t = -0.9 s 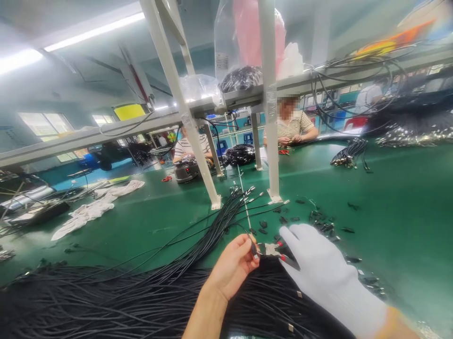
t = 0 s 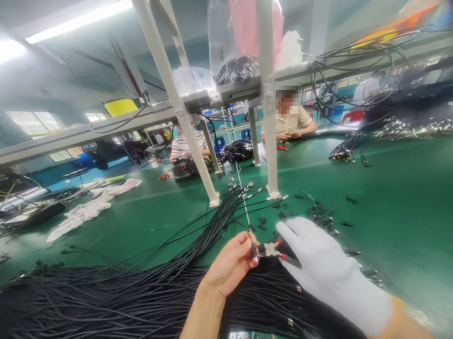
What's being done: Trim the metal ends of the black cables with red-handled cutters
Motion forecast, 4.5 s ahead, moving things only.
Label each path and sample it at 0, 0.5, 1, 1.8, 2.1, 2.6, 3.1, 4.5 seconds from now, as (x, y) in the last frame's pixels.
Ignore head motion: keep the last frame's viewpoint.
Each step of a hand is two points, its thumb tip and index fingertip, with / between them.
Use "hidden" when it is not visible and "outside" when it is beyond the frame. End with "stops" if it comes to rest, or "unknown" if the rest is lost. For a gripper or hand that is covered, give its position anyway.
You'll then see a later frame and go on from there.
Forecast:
red-handled cutters: (275, 250) (278, 251) (280, 252) (282, 244) (279, 246) (275, 247) (276, 248) (279, 244)
black cable with metal plug: (253, 250) (258, 252) (258, 253) (251, 242) (252, 241) (254, 240) (255, 241) (259, 239)
left hand: (256, 238)/(256, 246) (263, 240)/(258, 247) (263, 240)/(257, 249) (252, 233)/(249, 239) (251, 231)/(247, 237) (254, 230)/(249, 240) (255, 235)/(251, 235) (257, 239)/(257, 235)
right hand: (286, 249)/(279, 228) (289, 251)/(283, 234) (292, 253)/(292, 248) (287, 247)/(299, 253) (285, 250)/(287, 241) (284, 247)/(288, 238) (280, 250)/(292, 254) (283, 246)/(292, 247)

